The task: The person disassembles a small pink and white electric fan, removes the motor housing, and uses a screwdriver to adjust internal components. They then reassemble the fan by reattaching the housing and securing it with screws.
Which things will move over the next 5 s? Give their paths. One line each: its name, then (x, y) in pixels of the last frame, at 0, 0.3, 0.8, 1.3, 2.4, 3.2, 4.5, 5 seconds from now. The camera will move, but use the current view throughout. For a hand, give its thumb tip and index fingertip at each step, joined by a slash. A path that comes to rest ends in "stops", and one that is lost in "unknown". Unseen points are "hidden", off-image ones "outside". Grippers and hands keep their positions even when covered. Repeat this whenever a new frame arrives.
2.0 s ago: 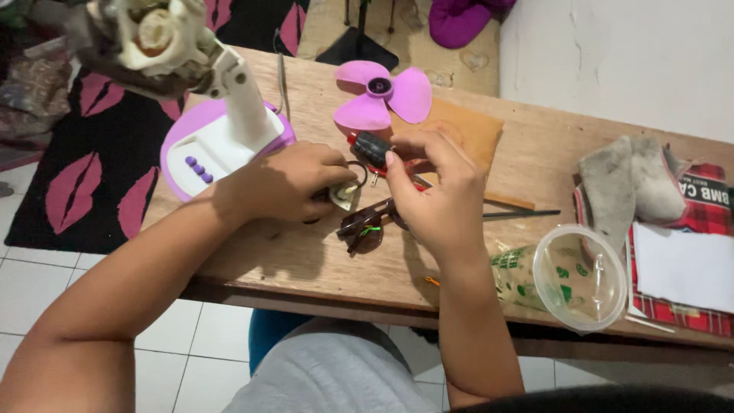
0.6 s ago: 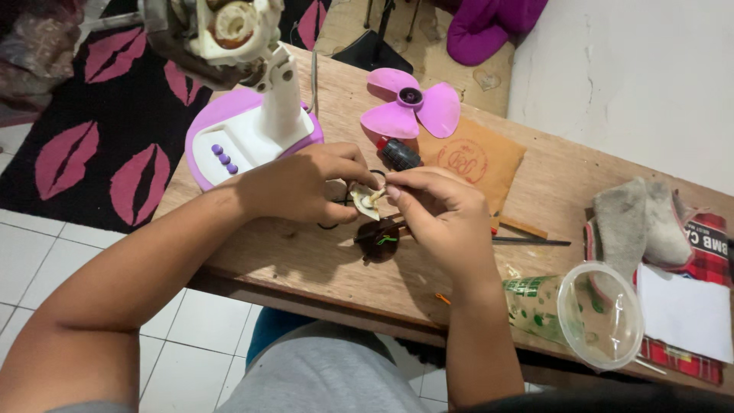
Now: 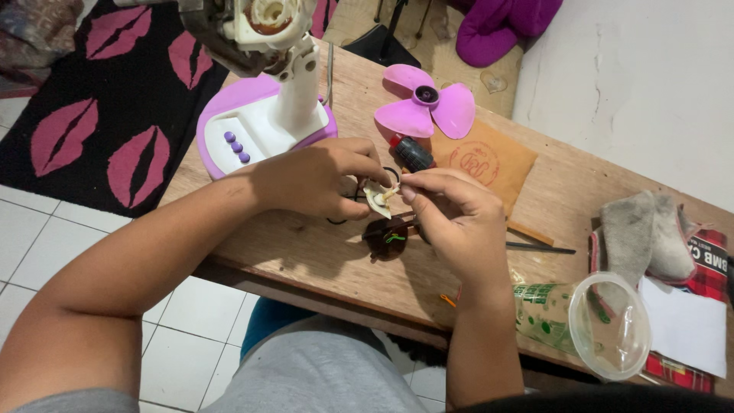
white plastic gearbox cover with pin: (380, 198) (379, 198) (383, 196) (388, 181) (390, 198) (392, 195) (391, 214) (389, 221)
left hand: (364, 213)/(390, 186) (365, 214)/(390, 186) (366, 211)/(393, 182) (380, 202)/(399, 177) (382, 232)/(378, 188) (376, 210)/(385, 184) (381, 232)/(381, 207) (374, 232)/(382, 218)
right hand: (412, 194)/(407, 178) (416, 197)/(406, 181) (417, 192)/(415, 180) (411, 196)/(414, 186) (415, 210)/(416, 197) (415, 208)/(419, 192) (403, 224)/(409, 210) (407, 229)/(407, 204)

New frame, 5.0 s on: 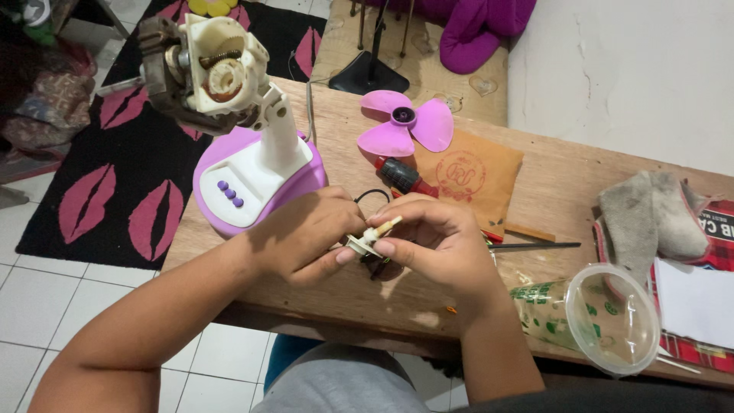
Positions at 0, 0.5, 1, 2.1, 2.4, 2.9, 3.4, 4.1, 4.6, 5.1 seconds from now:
white plastic gearbox cover with pin: (366, 242) (350, 244) (361, 218) (359, 215) (359, 216) (360, 214) (353, 203) (352, 211) (347, 209) (337, 215)
left hand: (353, 255)/(360, 240) (358, 277)/(350, 216) (369, 262)/(373, 179) (359, 257)/(377, 183) (361, 254)/(377, 181) (362, 251)/(379, 185) (358, 242)/(370, 168) (368, 238)/(362, 185) (367, 232)/(355, 181) (362, 239)/(356, 166)
right hand: (385, 248)/(381, 223) (372, 257)/(367, 236) (382, 230)/(387, 213) (371, 232)/(376, 216) (373, 230)/(374, 212) (370, 228)/(372, 213) (365, 238)/(381, 169) (387, 207)/(398, 225) (375, 211)/(384, 191) (398, 186)/(404, 180)

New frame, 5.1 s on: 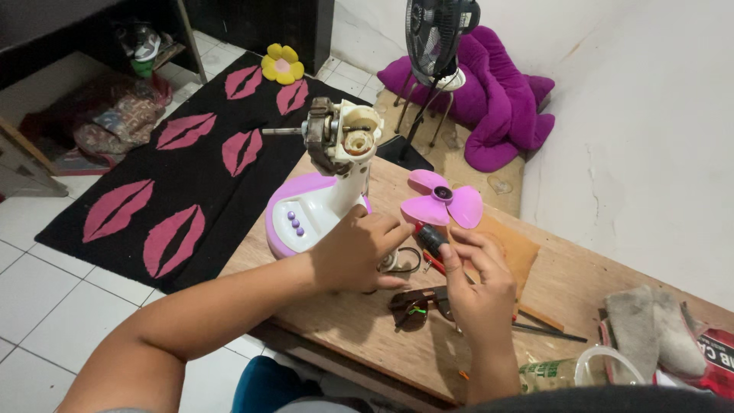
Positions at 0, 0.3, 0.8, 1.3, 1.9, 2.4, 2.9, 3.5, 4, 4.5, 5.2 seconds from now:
small pink and white fan with exposed motor: (346, 181) (346, 181) (346, 181) (350, 183) (355, 191) stops
white plastic gearbox cover with pin: (388, 262) (387, 254) (385, 242) (385, 242) (385, 242) (385, 242) hidden hidden hidden hidden hidden
left hand: (400, 287)/(408, 225) (406, 295)/(405, 271) (293, 191)/(281, 173) (297, 141)/(297, 130) (304, 139)/(299, 133) (306, 146)/(298, 140) (306, 145)/(302, 137) (297, 128)/(288, 160) (300, 127)/(272, 163) (300, 149)/(307, 158) (301, 149)/(300, 142)
right hand: (445, 247)/(450, 244) (441, 244)/(449, 249) (431, 240)/(446, 224) (437, 243)/(451, 231) (341, 198)/(357, 175) (362, 193)/(364, 187) (361, 188)/(363, 182) (352, 184)/(363, 178) (350, 186)/(360, 180) (346, 181)/(361, 179) (349, 188)/(353, 180)

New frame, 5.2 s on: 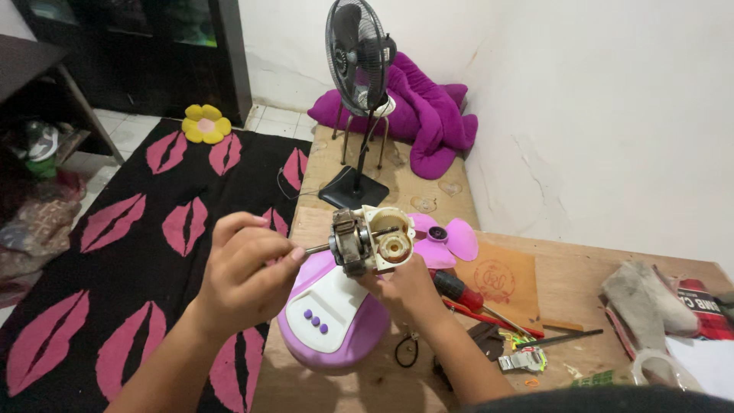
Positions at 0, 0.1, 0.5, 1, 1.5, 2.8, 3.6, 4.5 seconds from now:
left hand: (299, 257)/(302, 257) (305, 255)/(301, 255) (306, 257)/(296, 252) (299, 256)/(295, 247) (299, 260)/(291, 243) (297, 247)/(296, 253) (302, 250)/(285, 243) (305, 252)/(289, 249)

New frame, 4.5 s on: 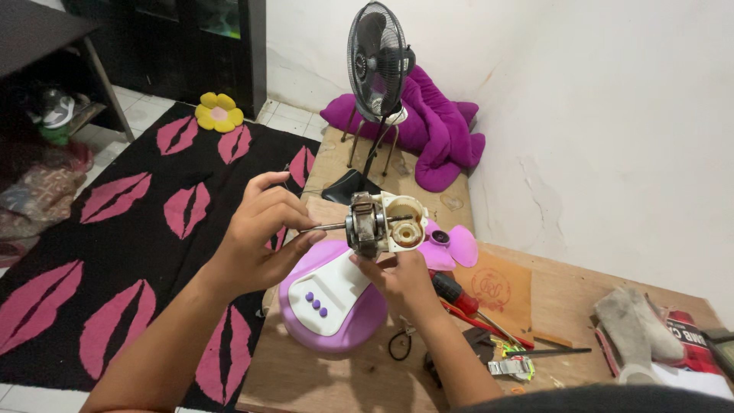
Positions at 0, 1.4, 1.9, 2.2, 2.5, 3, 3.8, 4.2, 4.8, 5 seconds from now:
small pink and white fan with exposed motor: (360, 248) (356, 237) (360, 246) (358, 247) (363, 244) (367, 243) (361, 240) (367, 237) (374, 235) (374, 234)
left hand: (322, 237)/(308, 232) (380, 288)/(351, 271) (320, 243)/(307, 241) (314, 228)/(304, 229) (334, 259)/(315, 261) (347, 256)/(327, 258) (352, 264)/(329, 258) (360, 246)/(336, 241) (353, 211)/(334, 218) (349, 215)/(332, 223)
right hand: (356, 260)/(362, 251) (347, 282)/(370, 236) (351, 257)/(364, 241) (353, 258)/(362, 238) (352, 259)/(367, 233) (352, 258)/(367, 234) (353, 261)/(369, 234) (351, 261)/(372, 231) stops

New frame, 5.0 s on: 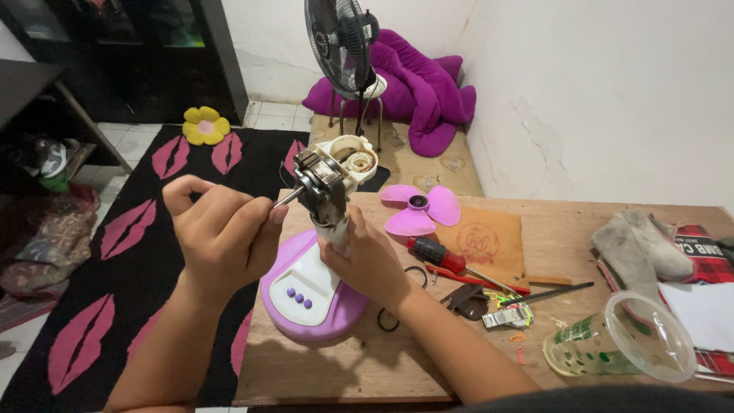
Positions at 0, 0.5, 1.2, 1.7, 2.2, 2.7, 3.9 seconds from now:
left hand: (284, 200)/(268, 212) (285, 198)/(271, 217) (283, 197)/(273, 212) (305, 218)/(288, 225) (300, 214)/(285, 223) (296, 212)/(286, 215) (298, 211)/(292, 211)

